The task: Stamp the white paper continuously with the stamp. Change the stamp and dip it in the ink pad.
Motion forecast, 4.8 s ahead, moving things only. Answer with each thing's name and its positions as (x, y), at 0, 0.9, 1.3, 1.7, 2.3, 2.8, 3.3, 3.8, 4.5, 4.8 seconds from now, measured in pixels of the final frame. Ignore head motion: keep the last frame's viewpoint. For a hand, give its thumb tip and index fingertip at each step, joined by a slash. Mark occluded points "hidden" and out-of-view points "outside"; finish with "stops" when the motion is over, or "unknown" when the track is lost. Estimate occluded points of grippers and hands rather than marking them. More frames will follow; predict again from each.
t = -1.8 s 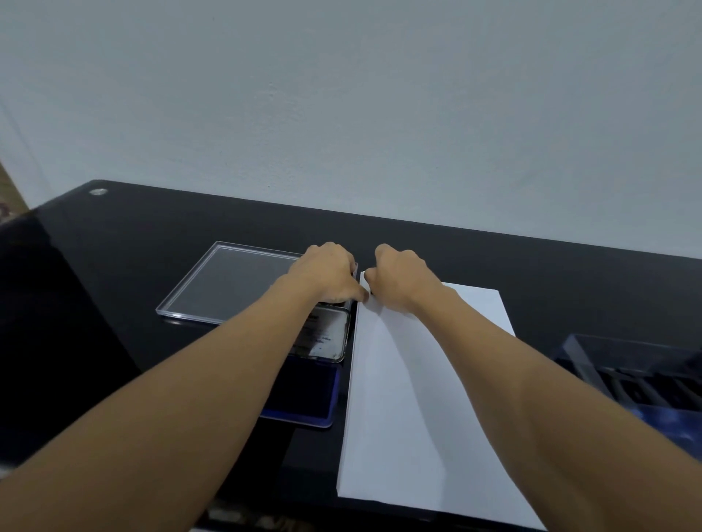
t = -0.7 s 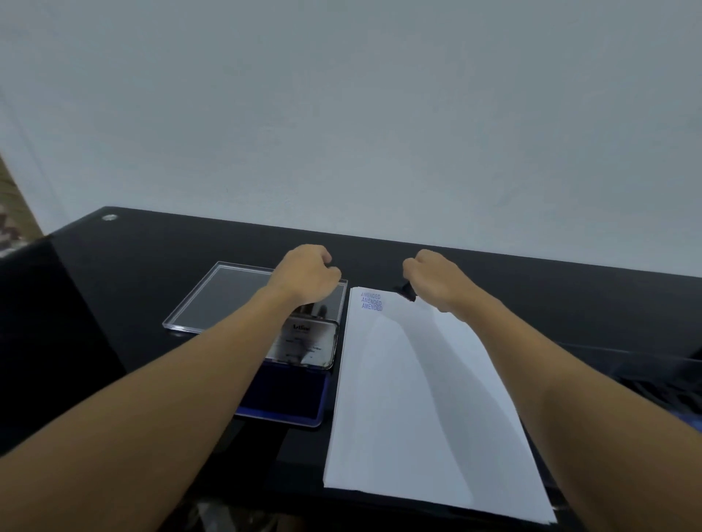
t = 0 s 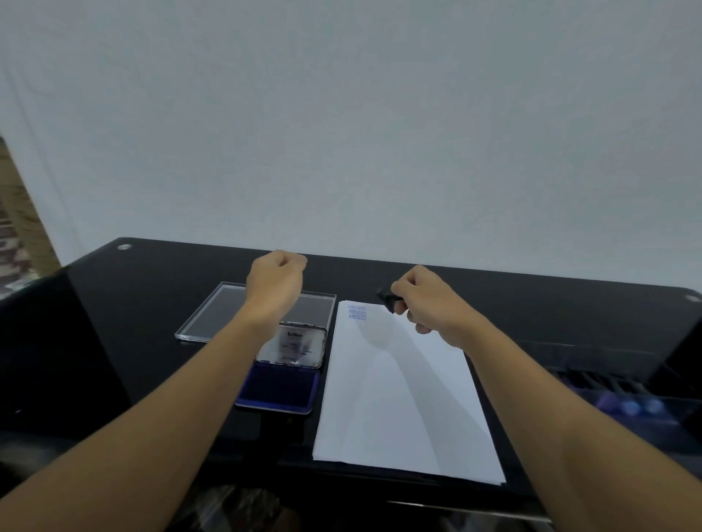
blue-handled rubber stamp: (392, 298) (563, 354) (592, 377) (620, 399) (615, 398) (641, 398) stops
purple-handled rubber stamp: hidden (520, 389) (520, 389) (520, 389) (520, 389) (520, 389) (522, 395) (560, 378) (400, 339) (330, 334)
left hand: (298, 259)/(306, 262) (475, 331)/(484, 333) (555, 364)/(563, 358) (562, 400)/(557, 389) (558, 398)/(557, 382) (507, 355)/(508, 338) (502, 371)/(503, 353) (455, 357)/(460, 340) (284, 327)/(293, 316) (229, 338)/(240, 327)
right hand: (401, 289)/(404, 297) (591, 335)/(583, 353) (670, 385)/(677, 398) (635, 414)/(661, 420) (650, 412)/(655, 424) (564, 405)/(546, 414) (541, 420)/(541, 428) (569, 362)/(562, 375) (398, 318)/(409, 331) (318, 316)/(338, 325)

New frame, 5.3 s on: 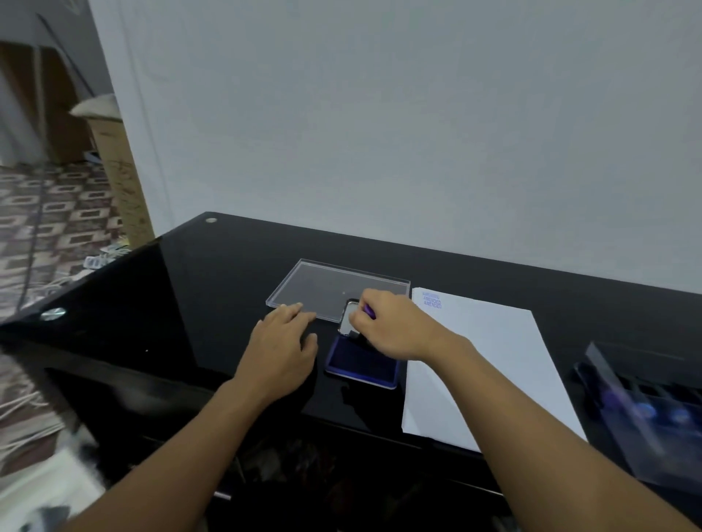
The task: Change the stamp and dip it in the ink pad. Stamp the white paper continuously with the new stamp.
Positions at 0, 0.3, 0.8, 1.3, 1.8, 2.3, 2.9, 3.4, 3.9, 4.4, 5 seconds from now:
purple-handled rubber stamp: (367, 315) (354, 323) hidden hidden hidden hidden hidden hidden hidden hidden (364, 318)
left hand: (311, 333)/(312, 311) (311, 338)/(310, 320) (309, 337)/(309, 318) (310, 338)/(309, 319) (310, 338)/(309, 319) (309, 338)/(310, 319) (309, 338)/(310, 319) (309, 338)/(310, 318) (308, 338)/(310, 318) (309, 338)/(310, 317) (316, 319)/(319, 312)
right hand: (355, 308)/(368, 322) (340, 320)/(348, 330) (338, 332)/(347, 337) (338, 331)/(346, 335) (338, 331)/(346, 335) (336, 330)/(345, 334) (337, 330)/(347, 335) (336, 331)/(346, 337) (337, 330)/(345, 336) (337, 330)/(344, 336) (352, 318)/(364, 319)

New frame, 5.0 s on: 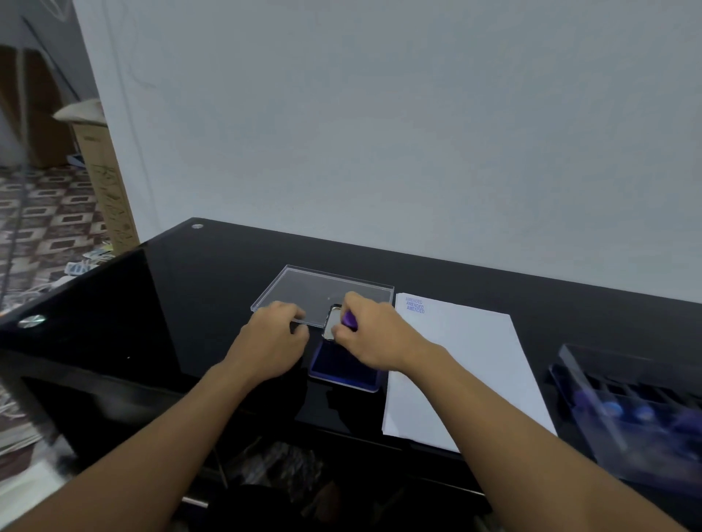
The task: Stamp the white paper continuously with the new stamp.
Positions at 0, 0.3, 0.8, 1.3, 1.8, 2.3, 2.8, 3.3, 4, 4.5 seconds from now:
purple-handled rubber stamp: (348, 322) (403, 306) (429, 295) (417, 299) (413, 302) (410, 303) (409, 304) (409, 303) (409, 303) (418, 293)
left hand: (301, 324)/(304, 317) (344, 294)/(345, 284) (385, 282)/(385, 278) (396, 307)/(390, 285) (402, 314)/(387, 301) (399, 315)/(385, 298) (399, 316)/(387, 304) (399, 316)/(387, 303) (399, 316)/(385, 298) (399, 316)/(391, 300)
right hand: (336, 323)/(348, 324) (396, 297)/(409, 303) (421, 284)/(432, 290) (412, 290)/(421, 293) (407, 293)/(416, 295) (407, 294)/(415, 295) (406, 296)/(415, 296) (406, 295)/(415, 296) (407, 294)/(413, 294) (414, 283)/(424, 287)

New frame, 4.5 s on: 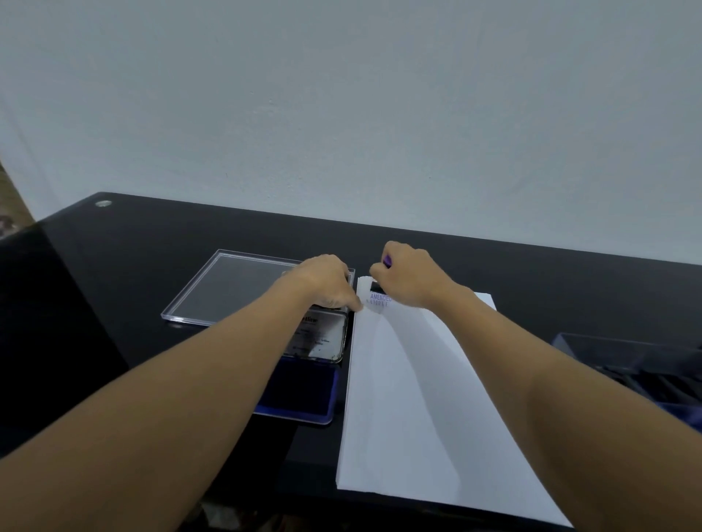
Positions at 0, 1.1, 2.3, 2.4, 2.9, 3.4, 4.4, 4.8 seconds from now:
purple-handled rubber stamp: (382, 279) (391, 258) (271, 339) (267, 343) (259, 355) (255, 359) hidden hidden
left hand: (360, 308)/(350, 288) (286, 259)/(281, 240) (222, 358)/(221, 325) (221, 358)/(222, 327) stops
right hand: (377, 266)/(389, 271) (382, 253)/(388, 256) (256, 340)/(262, 349) (250, 345)/(259, 353) (244, 353)/(254, 355) (239, 358)/(257, 353) (242, 360)/(253, 354) (244, 362)/(257, 356)

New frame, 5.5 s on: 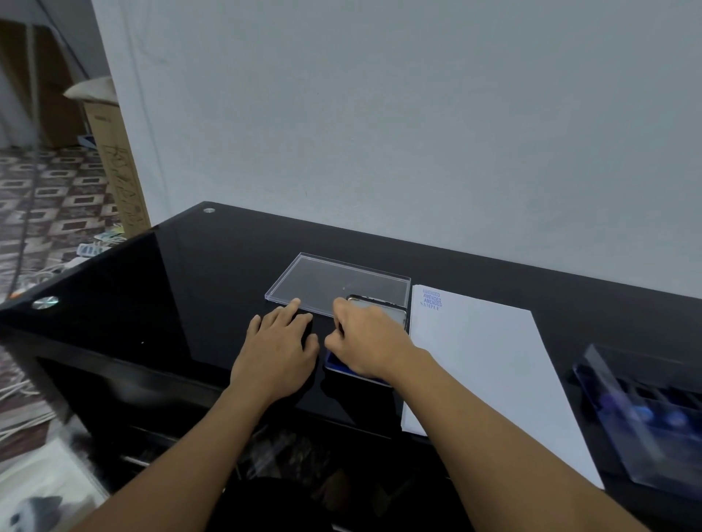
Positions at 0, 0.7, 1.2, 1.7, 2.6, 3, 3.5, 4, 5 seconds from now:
purple-handled rubber stamp: hidden hidden hidden (387, 311) (449, 298) (439, 294) (435, 296) (431, 300) (429, 299)
left hand: (313, 331)/(310, 312) (313, 332)/(311, 313) (313, 331)/(310, 312) (310, 328)/(309, 309) (407, 278)/(402, 280) (414, 299)/(402, 274) (417, 309)/(402, 297) stops
right hand: (332, 329)/(342, 326) (333, 330)/(342, 325) (332, 329)/(343, 326) (384, 299)/(385, 305) (448, 280)/(453, 294) (432, 280)/(439, 288) (427, 282)/(434, 289) (426, 287)/(435, 294) (425, 289)/(435, 293)

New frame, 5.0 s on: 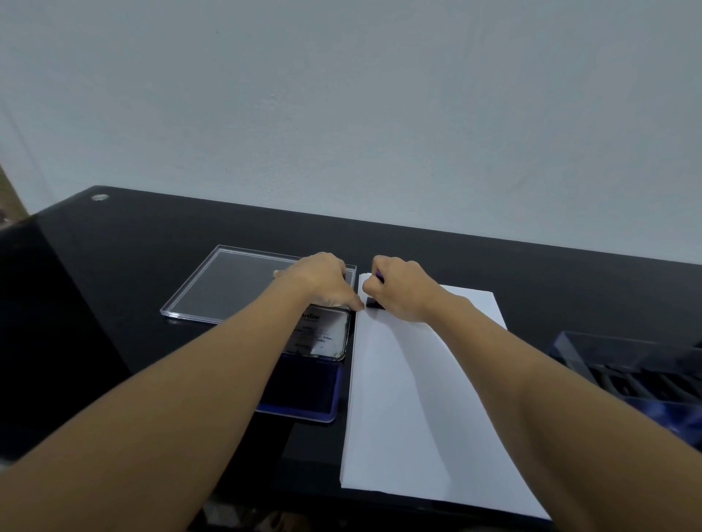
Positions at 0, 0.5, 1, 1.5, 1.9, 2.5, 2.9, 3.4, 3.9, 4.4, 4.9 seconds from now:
purple-handled rubber stamp: (376, 293) (374, 295) (374, 295) (374, 296) (374, 295) (374, 296) (373, 295) (386, 280) (428, 259) (416, 271) (328, 321)
left hand: (363, 312)/(342, 295) (364, 311)/(342, 295) (364, 309)/(343, 292) (364, 310)/(340, 295) (366, 311)/(341, 297) (366, 311)/(340, 297) (366, 311)/(341, 297) (365, 309)/(345, 288) (335, 255)/(332, 248) (313, 254)/(311, 245) (235, 318)/(235, 288)
right hand: (371, 280)/(382, 285) (372, 283)/(383, 286) (373, 281)/(384, 286) (373, 282)/(383, 287) (373, 281)/(382, 286) (373, 281)/(382, 286) (373, 281)/(382, 286) (385, 263)/(395, 274) (426, 240)/(434, 251) (416, 261)/(418, 266) (327, 308)/(337, 316)

